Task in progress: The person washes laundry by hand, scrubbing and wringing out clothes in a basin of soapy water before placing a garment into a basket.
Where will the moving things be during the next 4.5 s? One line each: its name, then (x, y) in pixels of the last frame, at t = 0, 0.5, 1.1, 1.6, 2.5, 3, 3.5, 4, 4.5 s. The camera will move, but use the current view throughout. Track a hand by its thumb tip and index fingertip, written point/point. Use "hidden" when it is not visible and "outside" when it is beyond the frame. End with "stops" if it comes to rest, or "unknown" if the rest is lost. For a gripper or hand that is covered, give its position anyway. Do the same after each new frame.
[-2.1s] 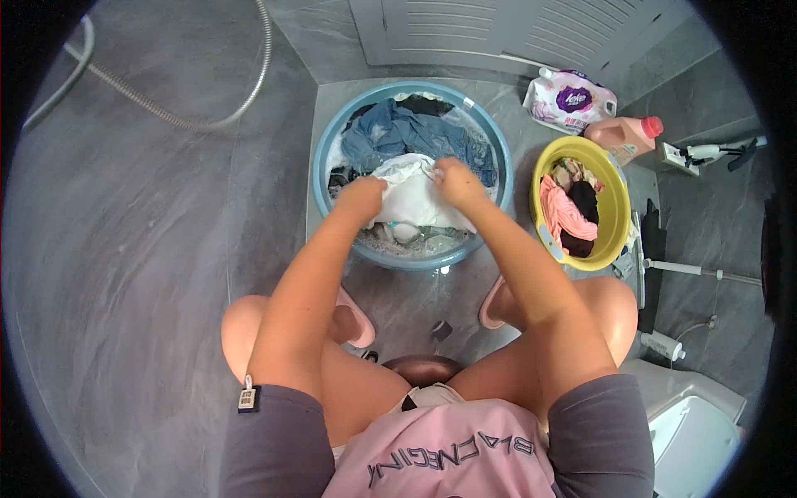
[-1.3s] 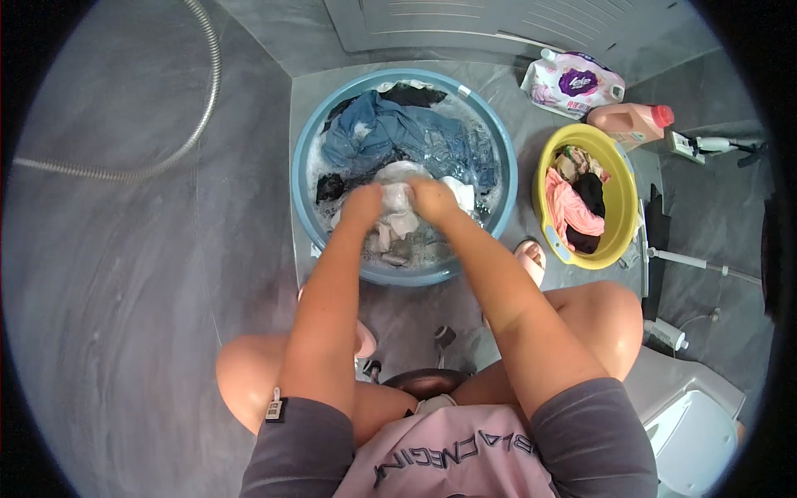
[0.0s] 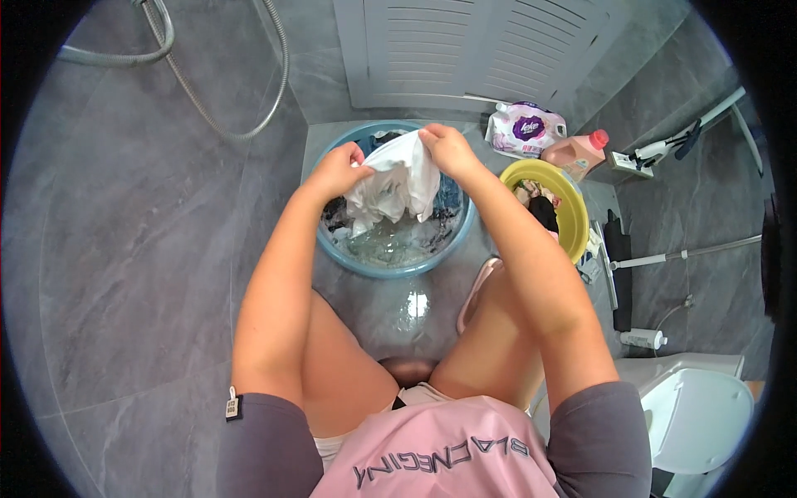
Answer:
white printed T-shirt: (398, 181) (398, 220) (409, 195) (381, 216) (378, 224) (382, 203) (381, 210) (395, 188) (401, 231)
left hand: (367, 170)/(357, 162) (362, 131)/(380, 138) (399, 136)/(409, 150) (374, 201)/(353, 193) (365, 210)/(363, 209) (368, 180)/(352, 168) (380, 164)/(373, 155) (375, 137)/(387, 146) (380, 146)/(392, 154)
right hand: (420, 132)/(418, 136) (375, 133)/(379, 150) (407, 116)/(409, 135) (396, 173)/(409, 177) (389, 202)/(397, 205) (395, 174)/(404, 161) (396, 191)/(398, 179) (410, 142)/(415, 149) (392, 139)/(387, 160)

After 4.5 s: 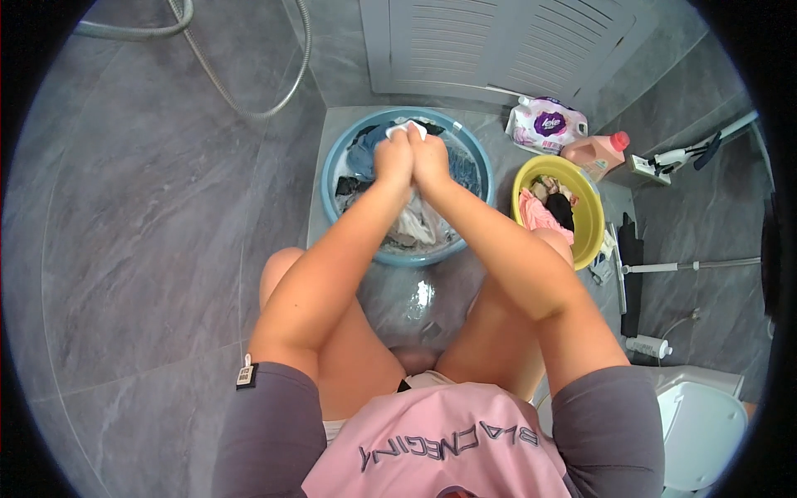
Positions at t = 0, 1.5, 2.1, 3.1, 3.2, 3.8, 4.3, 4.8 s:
white printed T-shirt: (416, 218) (412, 211) (420, 213) (412, 178) (410, 173) (406, 171) (395, 196) (386, 210)
left hand: (398, 132)/(410, 141) (399, 125)/(415, 133) (413, 132)/(421, 139) (332, 128)/(342, 126) (332, 119)/(343, 119) (351, 104)/(359, 107) (383, 98)/(395, 109) (372, 106)/(380, 120)
right hand: (411, 125)/(405, 147) (407, 124)/(408, 141) (411, 123)/(412, 139) (470, 130)/(470, 117) (476, 133)/(474, 123) (438, 155)/(426, 142) (389, 140)/(391, 140) (375, 153)/(380, 141)

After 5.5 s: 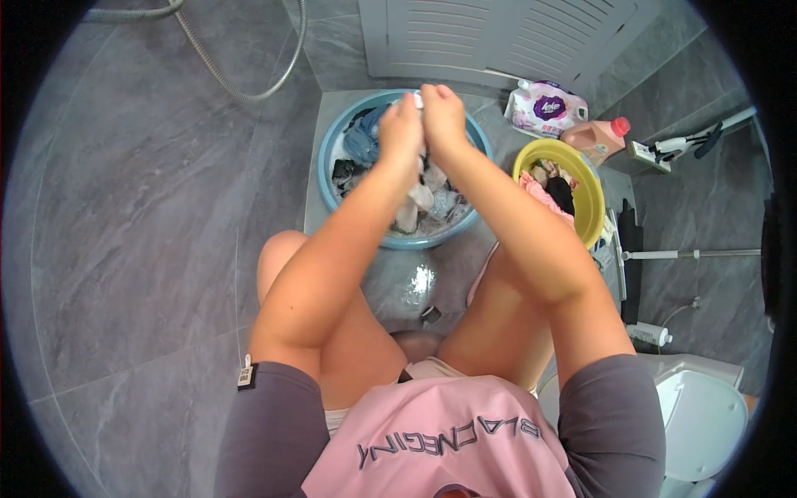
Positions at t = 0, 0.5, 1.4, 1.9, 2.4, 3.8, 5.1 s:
white printed T-shirt: (421, 189) (405, 189) (415, 175) (407, 192) (404, 199) (397, 172) (402, 216)
left hand: (410, 94)/(422, 107) (379, 84)/(400, 96) (400, 95)/(417, 106) (386, 181)/(371, 181) (391, 207)/(377, 203) (375, 136)/(367, 138) (396, 202)/(388, 197)
right hand: (423, 88)/(421, 102) (402, 91)/(407, 102) (412, 86)/(416, 96) (425, 183)/(439, 177) (402, 200)/(404, 202) (399, 122)/(412, 129) (402, 194)/(409, 190)

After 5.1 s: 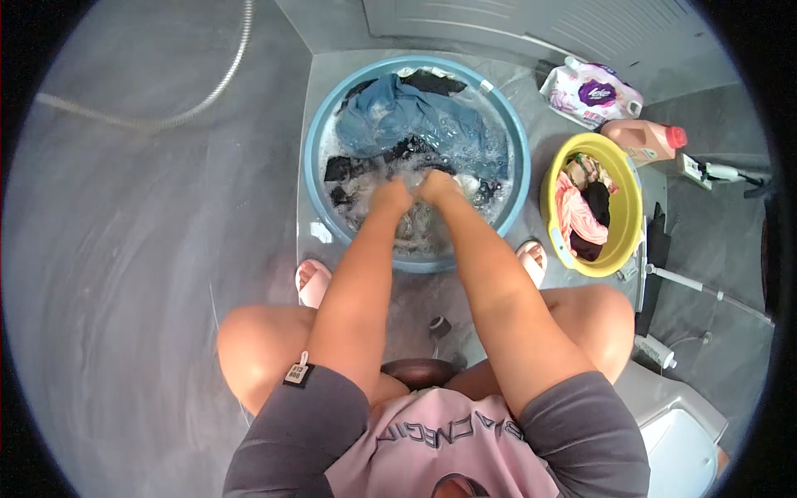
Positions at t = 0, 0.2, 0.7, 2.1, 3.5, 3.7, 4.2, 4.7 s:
white printed T-shirt: (417, 209) (414, 193) (420, 205) (452, 213) (439, 176) (439, 170) (434, 236) (427, 214)
left hand: (411, 192)/(401, 183) (391, 161)/(378, 151) (386, 170)/(376, 152) (464, 135)/(486, 142) (417, 166)/(400, 160) (414, 121)/(432, 118) (429, 103)/(442, 112) (439, 116)/(451, 128)
right hand: (418, 185)/(427, 177) (436, 167)/(445, 160) (495, 130)/(492, 127) (470, 89)/(459, 109) (487, 73)/(470, 92) (502, 75)/(493, 94) (437, 118)/(430, 137) (445, 118)/(438, 142)

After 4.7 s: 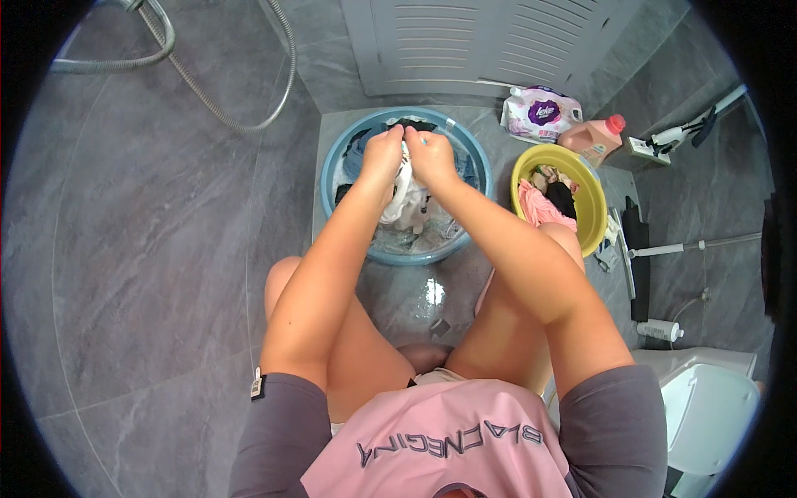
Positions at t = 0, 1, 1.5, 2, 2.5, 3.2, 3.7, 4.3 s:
white printed T-shirt: (405, 193) (423, 177) (422, 167) (404, 167) (408, 200) (402, 187) (410, 185) (403, 163)
left hand: (401, 126)/(411, 135) (406, 166)/(402, 151) (403, 170)/(401, 165) (358, 136)/(353, 134) (384, 148)/(379, 140) (385, 160)/(369, 167) (382, 158)/(377, 149) (350, 174)/(358, 154)
right hand: (407, 130)/(407, 149) (420, 120)/(410, 126) (428, 106)/(416, 117) (456, 131)/(451, 124) (417, 174)/(414, 169) (448, 127)/(445, 123) (460, 137)/(437, 133) (467, 131)/(437, 104)

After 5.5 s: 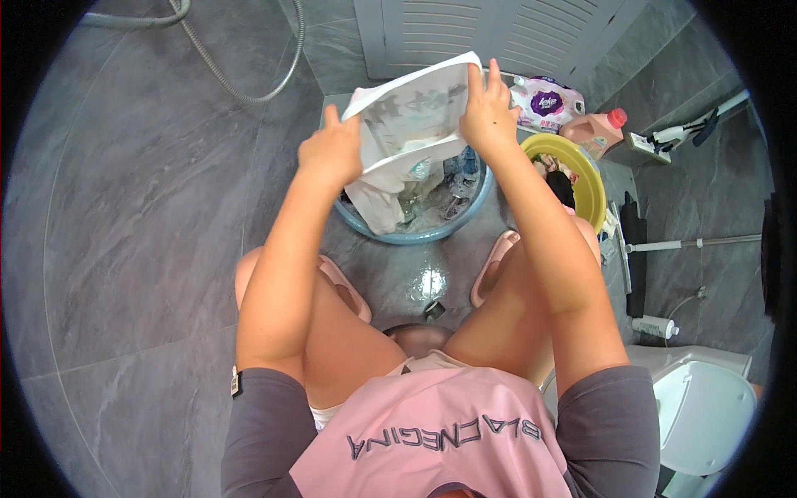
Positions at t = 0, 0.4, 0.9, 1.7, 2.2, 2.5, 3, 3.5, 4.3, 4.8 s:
white printed T-shirt: (405, 137) (411, 157) (397, 192) (398, 193) (402, 134) (407, 94) (408, 174) (404, 190) (403, 158) (410, 130)
left hand: (347, 158)/(350, 110) (358, 174)/(364, 148) (362, 197)/(361, 189) (364, 190)/(359, 187) (384, 106)/(385, 87) (381, 56)/(386, 31) (390, 167)/(395, 152) (407, 203)/(396, 197) (354, 147)/(355, 150) (402, 81)/(401, 54)
right hand: (475, 110)/(478, 64) (470, 169)/(458, 124) (431, 199)/(428, 168) (429, 185)/(428, 168) (422, 99)/(434, 70) (417, 47)/(432, 6) (424, 164)/(430, 144) (407, 195)/(413, 188) (449, 131)/(448, 135) (410, 88)/(407, 65)

